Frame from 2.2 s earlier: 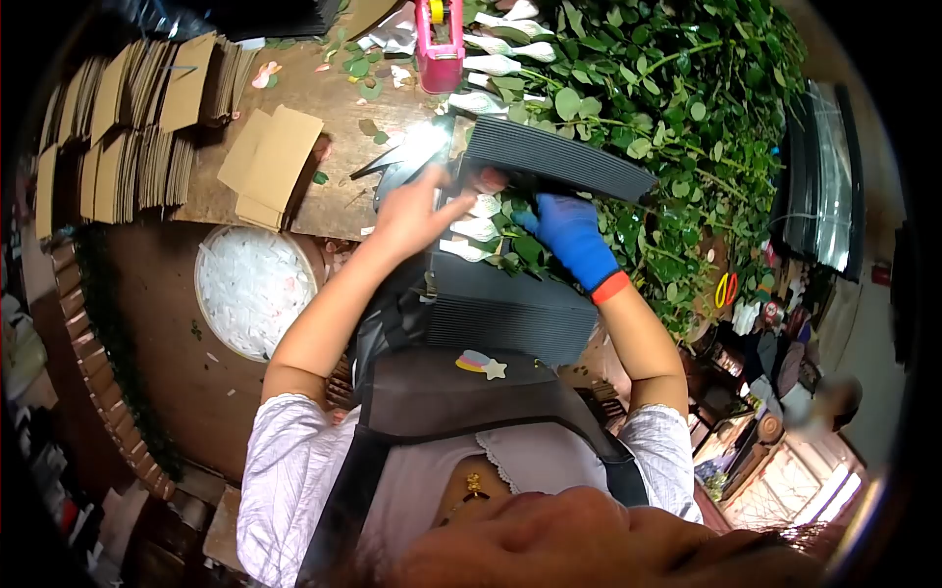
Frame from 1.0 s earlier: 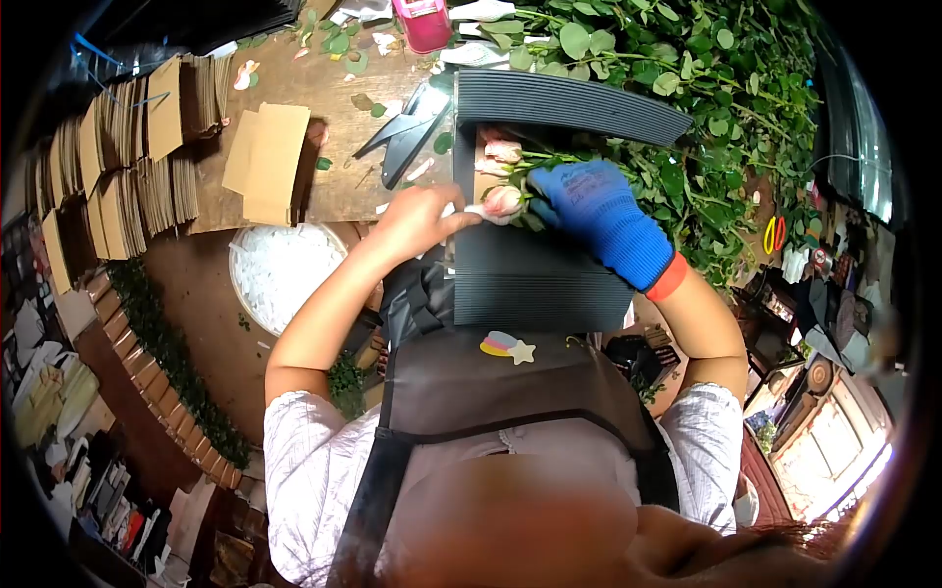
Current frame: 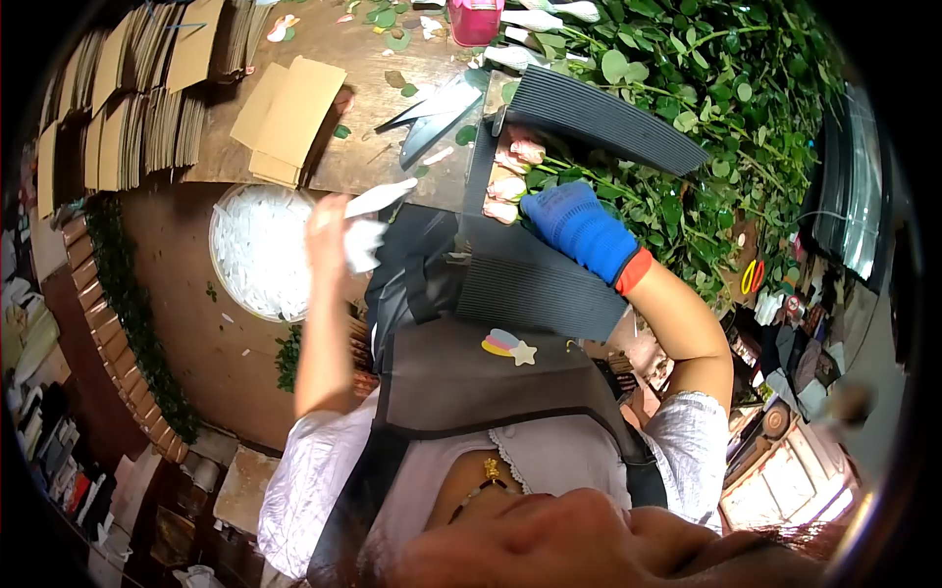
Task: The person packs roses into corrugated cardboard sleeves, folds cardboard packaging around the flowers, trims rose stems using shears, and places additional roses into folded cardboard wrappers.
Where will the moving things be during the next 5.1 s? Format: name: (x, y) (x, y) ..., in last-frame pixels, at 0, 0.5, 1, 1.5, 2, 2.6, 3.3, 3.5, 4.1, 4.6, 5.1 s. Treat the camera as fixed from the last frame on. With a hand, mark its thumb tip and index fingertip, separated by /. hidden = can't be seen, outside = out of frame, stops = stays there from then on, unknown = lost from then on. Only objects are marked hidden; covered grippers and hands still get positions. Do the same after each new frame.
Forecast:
left hand: (341, 196)/(351, 199) (507, 218)/(484, 136) (506, 212)/(493, 144) (513, 197)/(510, 152) (521, 183)/(511, 156) (523, 163)/(509, 132) (517, 164)/(499, 141) (515, 160)/(487, 119) (521, 162)/(481, 112) (519, 162)/(482, 116) (472, 141)/(473, 128)
right hand: (536, 213)/(540, 212) (527, 214)/(534, 214) (528, 201)/(535, 190) (530, 182)/(539, 169) (544, 168)/(554, 155) (546, 168)/(556, 158) (530, 157)/(536, 153) (521, 156)/(528, 149) (529, 439)/(606, 442) (518, 236)/(554, 219) (536, 231)/(552, 211)

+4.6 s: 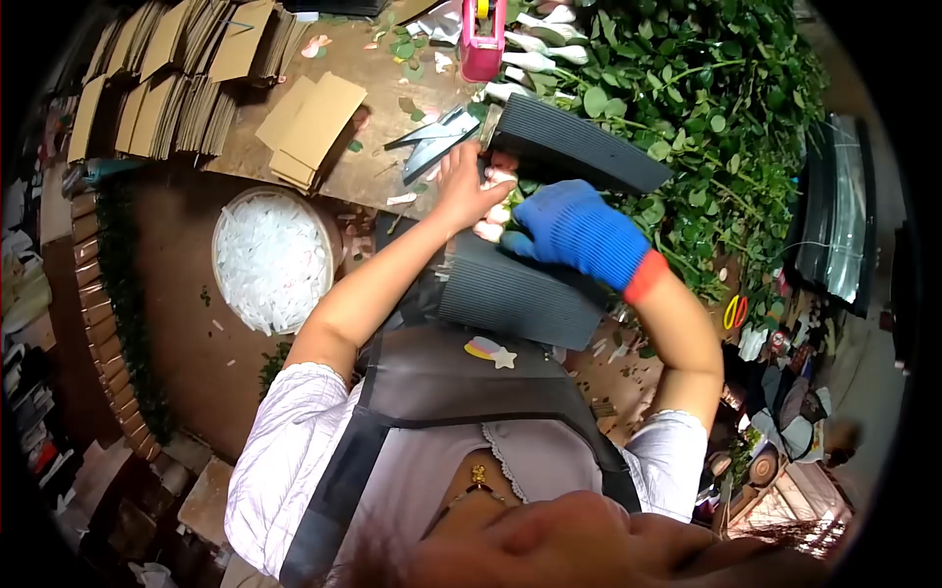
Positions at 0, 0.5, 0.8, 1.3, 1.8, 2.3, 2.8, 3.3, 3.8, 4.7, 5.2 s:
black corrugated wrapper: (523, 276) (519, 271) (521, 284) (521, 284) (521, 284) (521, 284) (521, 284) (496, 267) (506, 287) stops
bunch of pink roses: (521, 206) (522, 202) (519, 205) (525, 231) hidden hidden hidden hidden hidden hidden hidden
black corrugated sheet: hidden hidden hidden hidden (595, 41) (584, 133) (580, 135) (581, 145) (539, 147) (577, 153) (571, 155)
brown cardboard piece: (322, 121) (322, 121) (322, 121) (322, 121) (322, 121) (322, 121) (322, 121) (322, 121) (322, 121) (307, 153) (506, 226)
left hand: (508, 186)/(479, 143) (468, 164)/(471, 154) (440, 160)/(437, 141) unknown
right hand: (500, 241)/(534, 231) (518, 244)/(535, 229) (494, 238)/(490, 221) (532, 251)/(525, 217) (612, 187)/(603, 183) (576, 247)/(572, 237) (540, 256)/(528, 230) (536, 299)/(531, 269) (505, 172)/(514, 144) (356, 181)/(317, 158) (516, 229)/(530, 259)

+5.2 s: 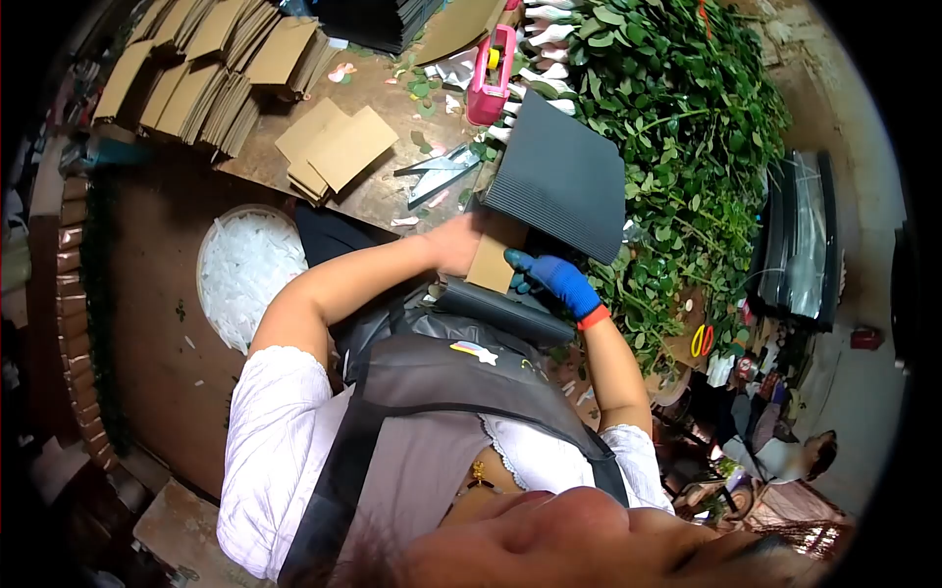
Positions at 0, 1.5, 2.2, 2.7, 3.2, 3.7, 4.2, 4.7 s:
black corrugated sheet: (556, 191) (562, 194) (575, 169) (571, 176) (577, 177) (581, 178) (581, 178) (566, 162)
brown cardboard piece: (496, 253) (512, 257) (505, 248) (507, 238) (510, 234) (512, 235) (514, 237) hidden
leafy long-stemmed rose: hidden hidden (718, 162) (551, 309) (550, 309) (545, 311) (546, 311) (536, 309)
leafy long-stemmed rose: hidden hidden hidden hidden (620, 184) (569, 290) (561, 300) (552, 300)
leafy long-stemmed rose: hidden hidden hidden hidden hidden hidden (609, 206) (599, 259)
left hand: (491, 271)/(503, 248) (485, 263)/(489, 251) (493, 262)/(501, 253) (481, 281)/(491, 258) (482, 281)/(497, 263) (487, 286)/(516, 232) (495, 272)/(502, 259) (489, 270)/(497, 245)
right hand: (505, 256)/(515, 285) (546, 318)/(543, 289) (741, 236)/(747, 225) (610, 337)/(608, 322) (629, 214)/(630, 200) (617, 313)/(619, 301) (616, 224)/(618, 219) (665, 288)/(667, 278)

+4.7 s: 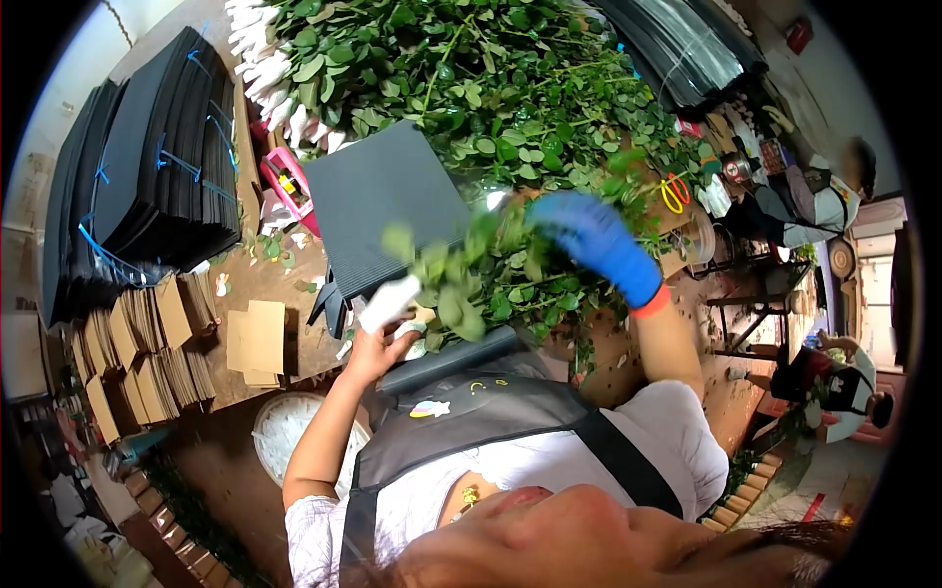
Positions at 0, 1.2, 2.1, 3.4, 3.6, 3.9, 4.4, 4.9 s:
leafy long-stemmed rose: (497, 304) (490, 305) (481, 308) (442, 314) stops
leafy long-stemmed rose: (486, 250) (493, 287) (482, 292) (441, 296) stops
leafy long-stemmed rose: hidden outside (485, 267) (458, 277) (457, 276) (436, 269) (436, 273) (433, 276)
white mesh bud sleeves: hidden hidden (406, 302) (400, 308) (399, 307) (393, 291) (376, 302) (372, 314)
left hand: (417, 337)/(408, 313) (417, 334)/(410, 301) (408, 316)/(397, 291) (410, 323)/(395, 295) (412, 320)/(397, 292) (408, 315)/(390, 293) (360, 314)/(364, 313) (371, 303)/(371, 313)
right hand: (545, 226)/(533, 219) outside (522, 264)/(514, 255) (535, 258)/(520, 240) (478, 288)/(456, 265) (426, 284)/(442, 271) (428, 282)/(436, 268) (433, 289)/(434, 269)

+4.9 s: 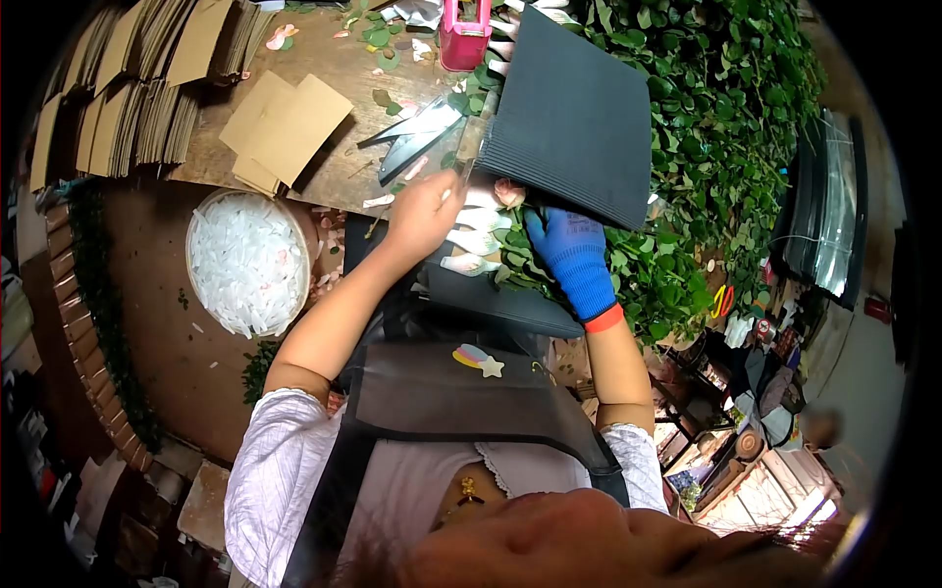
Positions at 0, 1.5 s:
leafy long-stemmed rose: (527, 279) (500, 270)
white mesh bud sleeves: (453, 194) (448, 253)
left hand: (465, 184)/(451, 191) (453, 273)/(438, 254)
right hand: (528, 217)/(540, 198) (505, 275)/(515, 264)

